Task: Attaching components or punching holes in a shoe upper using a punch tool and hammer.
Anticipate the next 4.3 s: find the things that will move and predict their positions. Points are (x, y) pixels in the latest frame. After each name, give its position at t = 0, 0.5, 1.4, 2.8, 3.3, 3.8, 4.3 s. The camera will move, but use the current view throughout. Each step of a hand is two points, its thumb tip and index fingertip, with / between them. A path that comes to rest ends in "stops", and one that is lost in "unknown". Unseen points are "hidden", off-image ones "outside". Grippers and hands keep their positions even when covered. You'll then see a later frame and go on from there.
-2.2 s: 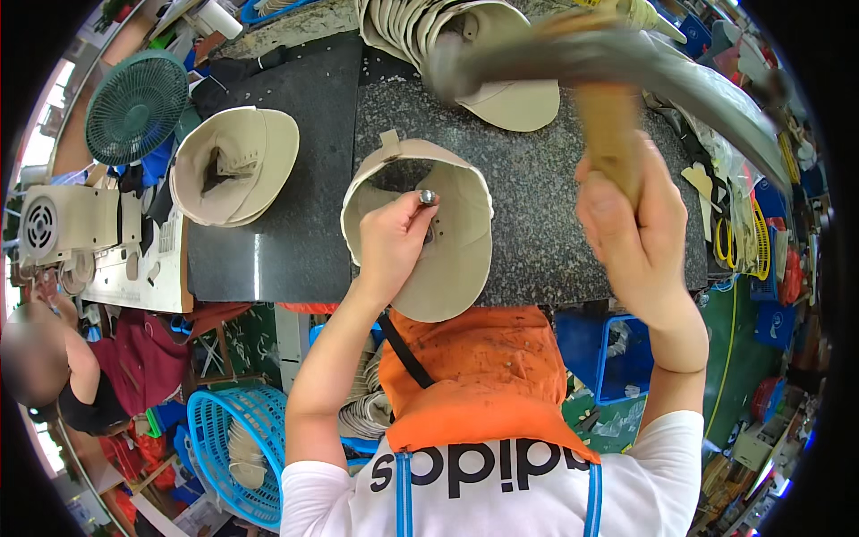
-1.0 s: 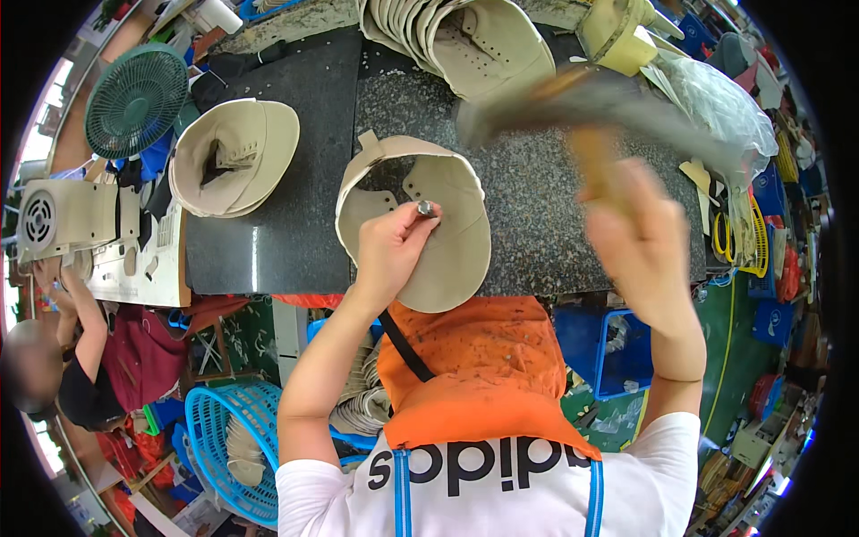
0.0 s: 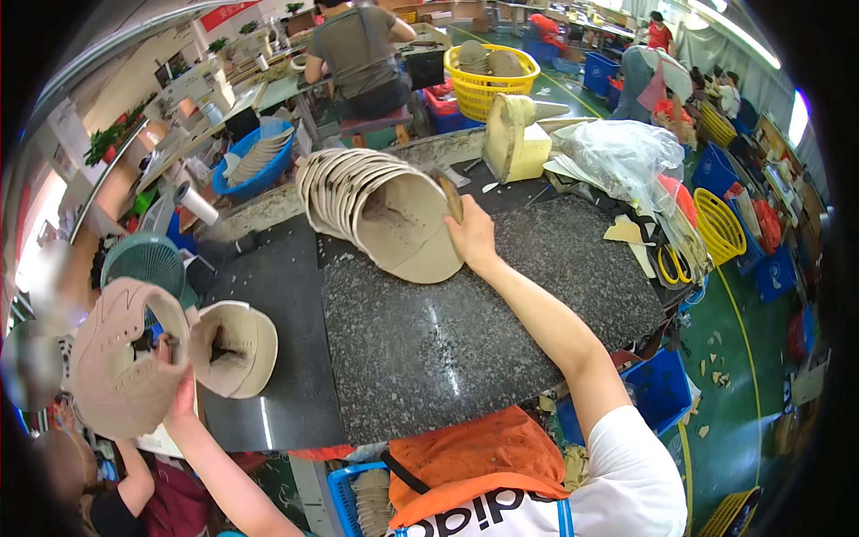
claw hammer with wooden handle: (452, 200) (469, 192) (453, 318) (425, 237) (424, 235) (455, 207) (435, 337)
metal punch tool: (170, 344) (261, 332) (325, 379) (358, 369) (363, 358) (356, 346) (368, 334)
beige shoe upper: (129, 357) (246, 342) (223, 337) stops
beige shoe upper: (409, 226) (412, 229) (387, 376) (396, 376) stops
left hand: (147, 361)/(151, 336) (257, 344)/(247, 341) (334, 376)/(332, 367) (365, 371)/(370, 366) (367, 363)/(369, 356) (362, 355)/(363, 348) (374, 338)/(377, 330)
right hand: (449, 216)/(462, 207) (461, 209)/(470, 200) (440, 350)/(448, 341) (428, 325)/(440, 302) (414, 328)/(433, 306) (427, 261)/(430, 248) (456, 356)/(473, 343)

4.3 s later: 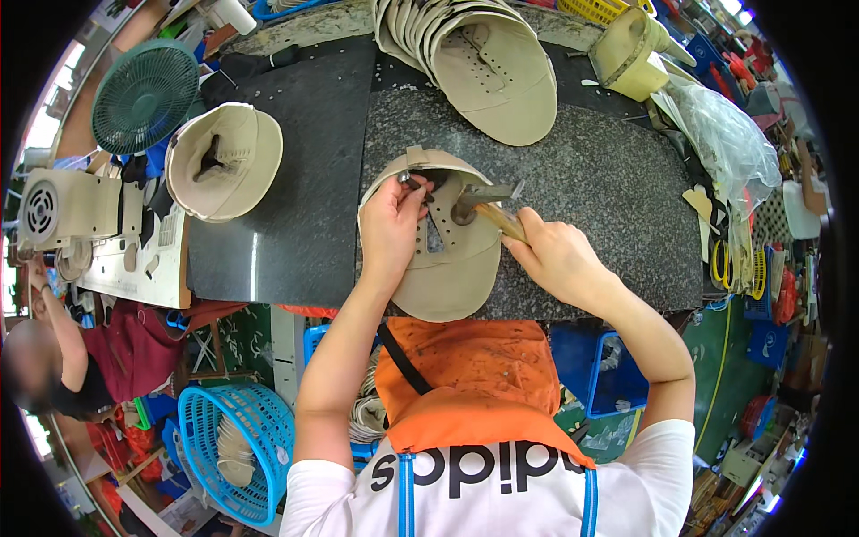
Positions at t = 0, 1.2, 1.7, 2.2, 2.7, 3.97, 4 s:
claw hammer with wooden handle: (491, 211) (484, 209) (473, 225) (484, 215) (502, 197) (504, 213) (506, 230)
metal punch tool: (411, 183) (434, 229) (424, 210) (414, 193) (432, 188) (432, 198) (419, 197)
left hand: (417, 190)/(423, 182) (429, 225)/(436, 210) (435, 252)/(439, 233) (425, 204)/(430, 196) (435, 200)/(436, 193) (434, 210)/(438, 201) (430, 208)/(435, 199)
right hand: (510, 241)/(531, 234) (505, 235)/(525, 225) (509, 240)/(526, 221) (508, 235)/(525, 218) (526, 221)/(545, 205) (533, 240)/(555, 224) (531, 259)/(553, 246)

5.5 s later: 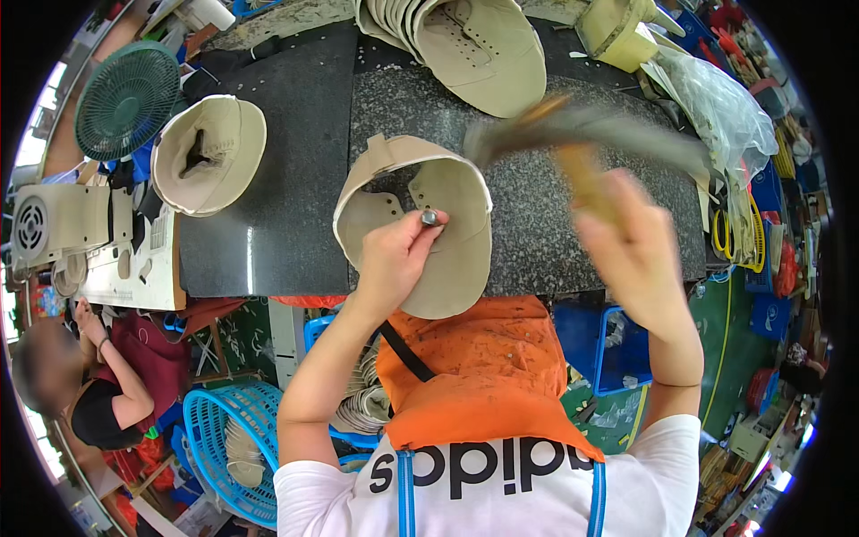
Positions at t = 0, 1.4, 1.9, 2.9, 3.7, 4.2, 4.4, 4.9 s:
claw hammer with wooden handle: (580, 154) (539, 50) (533, 202) (518, 176) (635, 44) (594, 27) (707, 24) (463, 196)
metal punch tool: (429, 219) (152, 181) (398, 216) (427, 221) (390, 190) (384, 179) (404, 172) (370, 194)
beige shoe upper: (424, 231) (206, 160) (201, 145) stops
beige shoe upper: (481, 51) (473, 59) (432, 220) stops
left hand: (432, 227)/(438, 219) (174, 171)/(168, 177) (409, 221)/(412, 214) (412, 228)/(414, 222) (399, 197)/(404, 195) (399, 185)/(405, 177) (404, 184)/(407, 177) (386, 194)/(382, 189)
right hand: (585, 224)/(594, 212) (522, 68)/(547, 66) (506, 238)/(518, 208) (542, 235)/(550, 205) (589, 129)/(593, 104) (606, 90)/(595, 75) (631, 53)/(609, 37) (483, 225)/(499, 210)

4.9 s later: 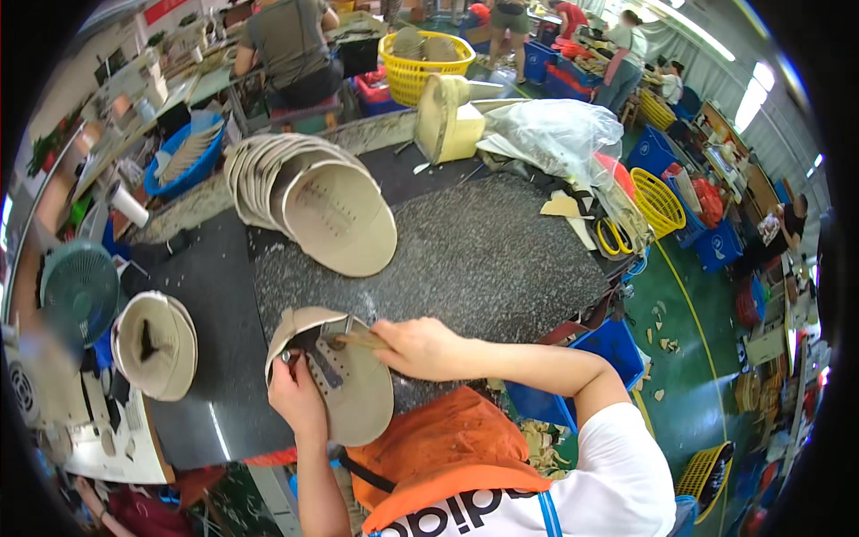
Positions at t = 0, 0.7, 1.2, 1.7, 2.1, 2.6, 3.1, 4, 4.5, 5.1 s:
claw hammer with wooden handle: (357, 337) (366, 321) (352, 210) (380, 343) (416, 197) (392, 256) (386, 297) (383, 343) (395, 268) (399, 197)
metal punch tool: (289, 358) (299, 330) (311, 327) (311, 330) (329, 331) (324, 341) (329, 350) (321, 359) (204, 337) (263, 368)
beige shoe upper: (336, 375) (336, 375) (336, 375) (336, 375) (336, 375) (336, 375) (336, 375) (336, 375) (276, 367) (162, 350)
beige shoe upper: (340, 217) (340, 217) (340, 217) (340, 217) (340, 217) (340, 217) (340, 217) (340, 217) (340, 217) (343, 246)
left hand: (301, 355)/(297, 351) (311, 333)/(310, 324) (318, 335)/(317, 328) (319, 335)/(320, 327) (327, 339)/(328, 329) (331, 349)/(329, 341) (336, 357)/(337, 349) (330, 360)/(328, 351) (203, 344)/(200, 336) (132, 354)/(126, 353)
right hand: (380, 354)/(390, 336) (390, 339)/(395, 323) (385, 276)/(373, 248) (408, 360)/(416, 345) (382, 307)/(393, 285) (397, 328)/(408, 309) (409, 345)/(421, 328) (415, 360)/(420, 336) (392, 294)/(401, 285) (381, 229)/(392, 221)

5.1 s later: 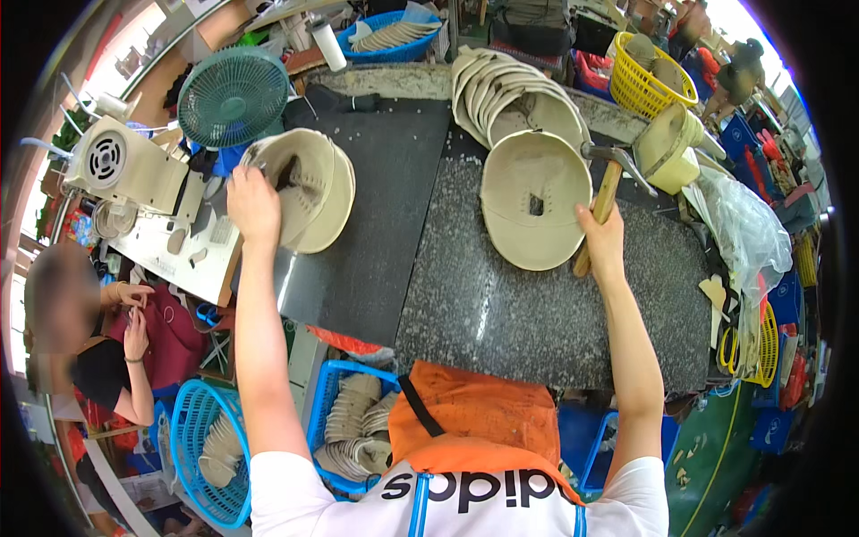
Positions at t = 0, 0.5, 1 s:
claw hammer with wooden handle: (607, 192) (565, 276) (678, 231)
metal punch tool: (406, 263) (435, 308) (443, 313)
beige shoe upper: (298, 189) (317, 183) (317, 183)
beige shoe upper: (536, 200) (471, 315) (470, 314)
left hand: (261, 177)/(254, 173) (443, 315)/(448, 307) (443, 318)/(447, 313)
right hand: (577, 209)/(587, 208) (522, 307)/(536, 303) (645, 286)/(637, 249)

